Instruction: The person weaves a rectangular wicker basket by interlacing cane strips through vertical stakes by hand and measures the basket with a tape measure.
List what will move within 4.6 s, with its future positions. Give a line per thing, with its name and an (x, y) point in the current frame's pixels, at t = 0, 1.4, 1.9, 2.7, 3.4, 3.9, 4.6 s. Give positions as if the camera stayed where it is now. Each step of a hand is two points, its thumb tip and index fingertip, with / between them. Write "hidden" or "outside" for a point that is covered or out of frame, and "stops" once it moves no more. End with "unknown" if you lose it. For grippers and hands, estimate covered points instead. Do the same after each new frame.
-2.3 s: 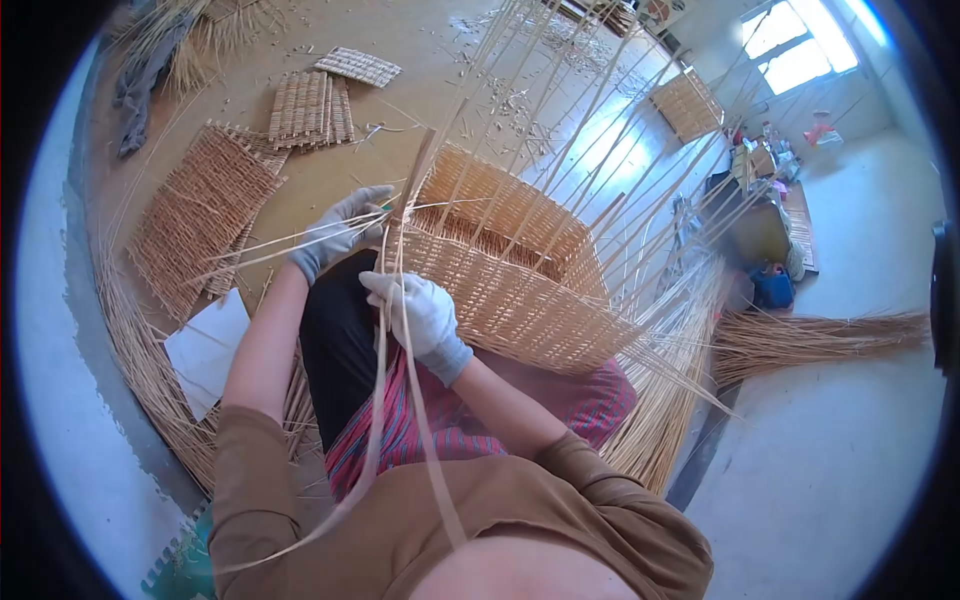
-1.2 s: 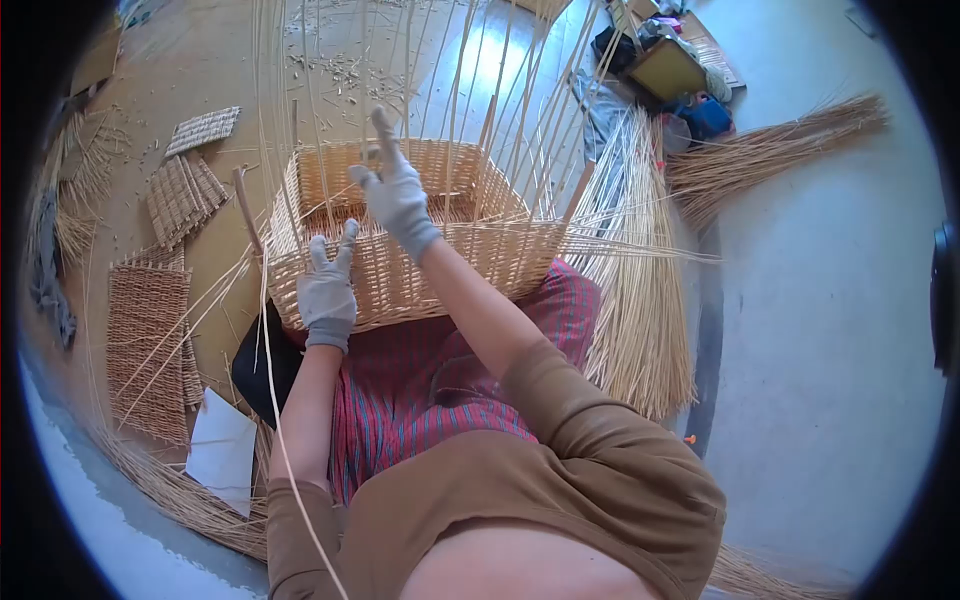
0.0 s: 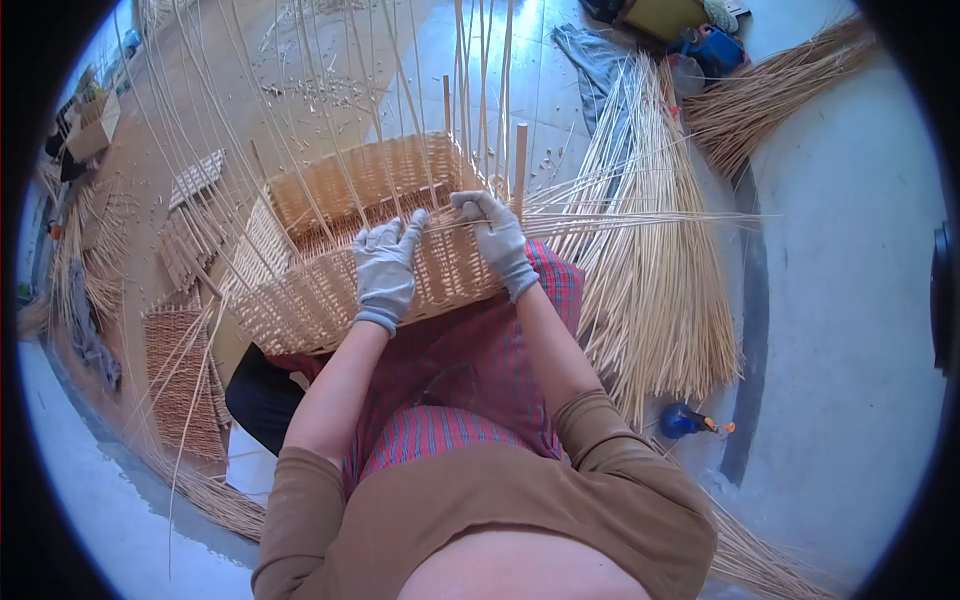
rectangular wicker basket: (367, 240) (347, 245) (336, 254) (305, 277) (282, 288) (273, 294) (296, 275)
long cane strip: (473, 219) (444, 225) (428, 234) hidden hidden hidden hidden
long cane strip: (189, 412) (189, 412) (189, 412) (211, 464) (131, 464) (154, 364) (199, 306)
left hand: (402, 250)/(418, 210) (372, 272)/(377, 234) (342, 281)/(326, 245) (234, 331)/(219, 332) (218, 321)/(208, 314) (256, 330)/(238, 292) (299, 296)/(304, 251)
right hand: (461, 199)/(454, 172) (421, 208)/(420, 204) (413, 252)/(415, 228) (376, 271)/(370, 234) (213, 391)/(197, 381) (240, 264)/(233, 244) (294, 216)/(285, 187)

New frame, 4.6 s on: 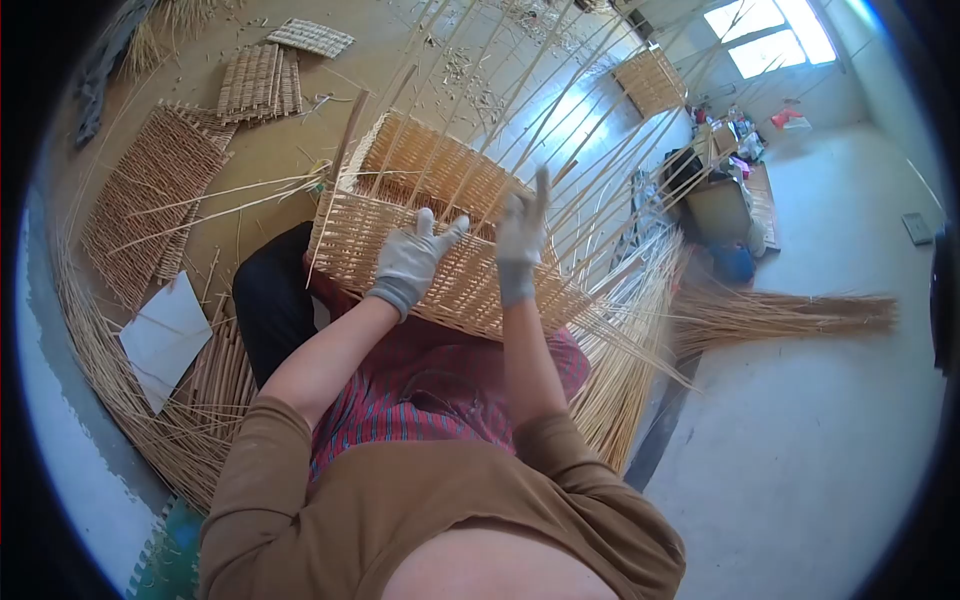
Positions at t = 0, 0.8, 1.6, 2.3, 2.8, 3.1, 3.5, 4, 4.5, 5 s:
rectangular wicker basket: (435, 228) (440, 226) (428, 229) (421, 227) (449, 220) (452, 223) (470, 228) (470, 228) (454, 226) (456, 228)
left hand: (421, 246)/(460, 218) (318, 210)/(313, 200) (352, 178)/(337, 169) (400, 234)/(426, 203) (337, 210)/(327, 178) (331, 197)/(325, 183) (337, 201)/(332, 183) (357, 219)/(358, 199) (371, 239)/(399, 199) (326, 181)/(315, 170)
right hand: (516, 202)/(528, 176) (281, 253)/(266, 235) (394, 131)/(414, 83) (460, 180)/(466, 151) (366, 137)/(395, 139) (376, 131)/(408, 128) (407, 138)/(431, 120) (444, 192)/(426, 183) (456, 206)/(470, 163) (337, 283)/(317, 261)

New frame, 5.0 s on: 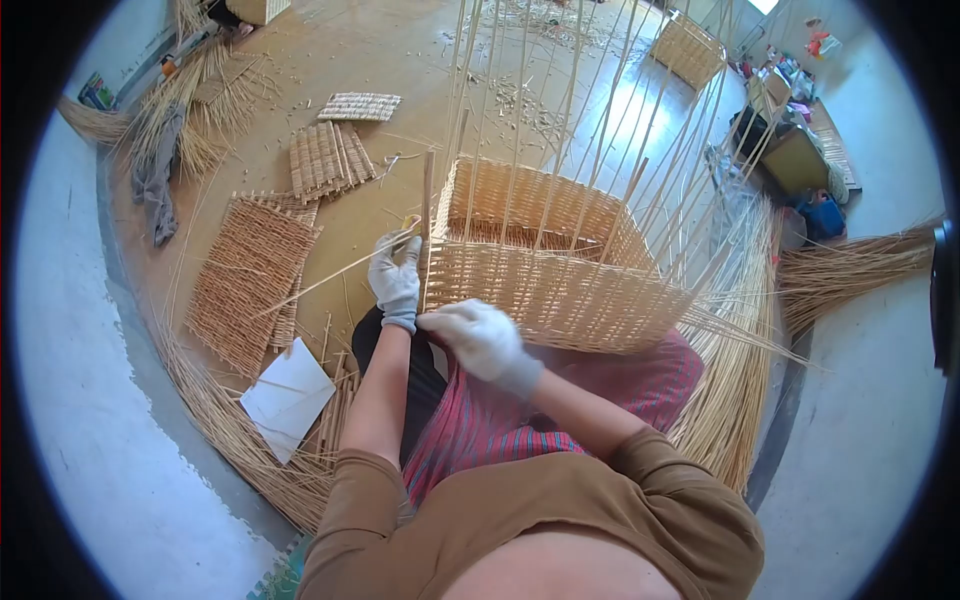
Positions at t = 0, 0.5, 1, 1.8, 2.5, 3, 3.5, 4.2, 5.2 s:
rectangular wicker basket: (547, 258) (548, 257) (543, 260) (548, 263) (541, 256) (531, 266) (518, 260) (470, 246) (504, 249)
left hand: (417, 241)/(404, 233) (409, 236)/(409, 210) (439, 239)/(436, 225) (444, 242)/(437, 229) (443, 298)/(415, 273) (450, 296)/(419, 275) (443, 295)/(410, 274) (426, 289)/(402, 284) (483, 368)/(465, 328)
right hand: (447, 331)/(425, 315) (400, 309)/(396, 292) (473, 195)/(469, 164) (470, 203)/(485, 193) (515, 399)/(519, 394) outside/(699, 545) (705, 508)/(705, 483) (629, 440)/(627, 440) (642, 386)/(643, 380)

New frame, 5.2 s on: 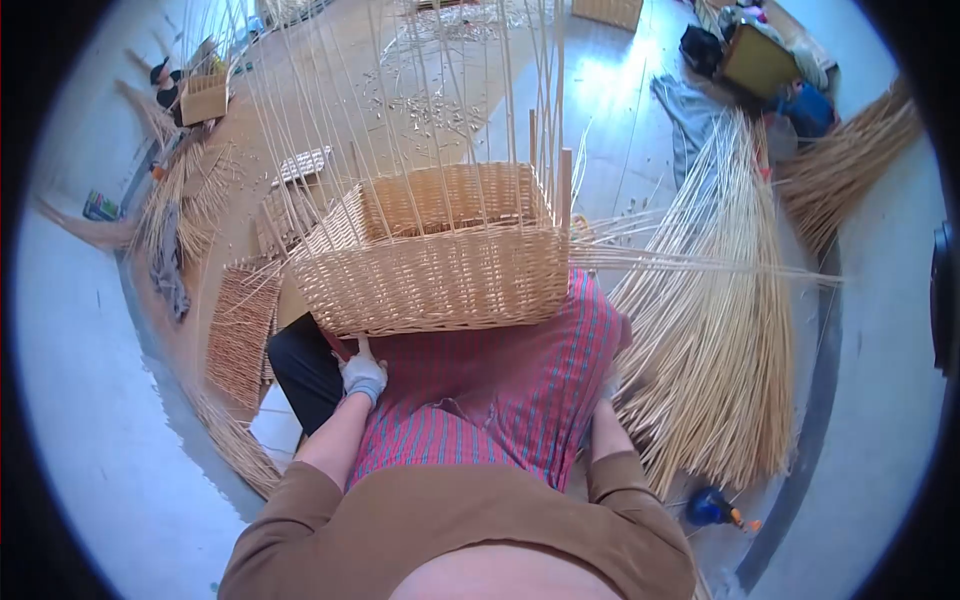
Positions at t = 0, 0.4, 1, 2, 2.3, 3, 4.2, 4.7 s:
rectangular wicker basket: (435, 252) (443, 251) (441, 248) (439, 253) (439, 253) (439, 253) (513, 205) (490, 223)
tape measure: hidden hidden (542, 318) (387, 177) (417, 176) (440, 326) (437, 374) (439, 416)
left hand: (381, 363)/(355, 329) (384, 331)/(376, 304) (418, 226)/(408, 213) (254, 207)/(256, 207) (258, 212)/(258, 204) (413, 228)/(406, 195) (397, 190)/(363, 151) (320, 187)/(311, 185)
right hand: (601, 360)/(605, 353) (594, 421)/(590, 417) (549, 315)/(559, 300) (567, 153)/(586, 154) (575, 156)/(598, 155) (457, 336)/(460, 341) (409, 349)/(418, 335) (434, 429)/(435, 406)

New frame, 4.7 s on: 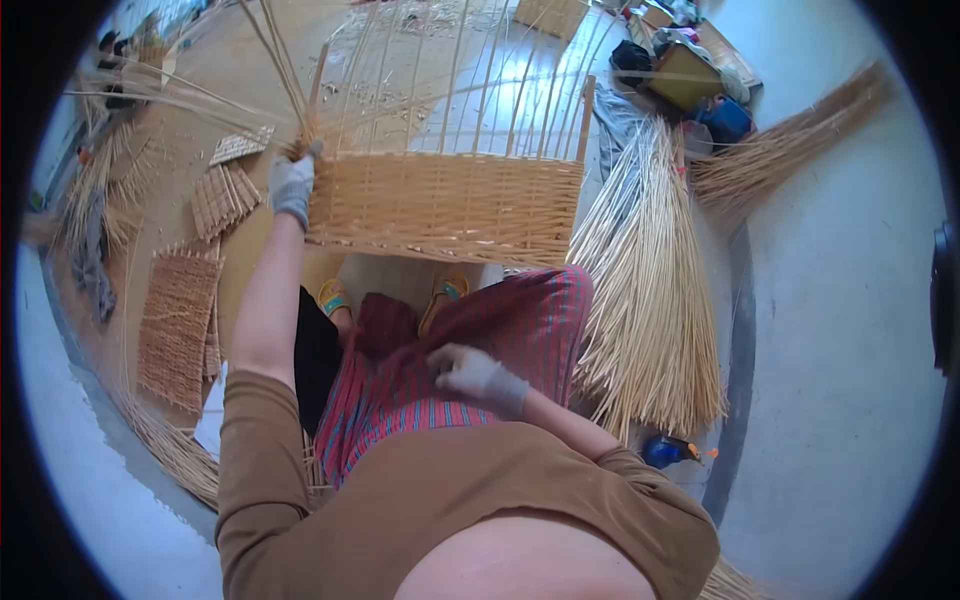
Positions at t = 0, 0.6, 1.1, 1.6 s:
rectangular wicker basket: (442, 202) (458, 172) (460, 168) (463, 165)
tape measure: (444, 364) (593, 214) (608, 211) (604, 193)
left hand: (319, 144)/(303, 143) (317, 136)/(319, 139) stops
right hand: (443, 376)/(437, 356) (575, 211)/(586, 205) (607, 199)/(603, 199) (608, 177)/(602, 176)

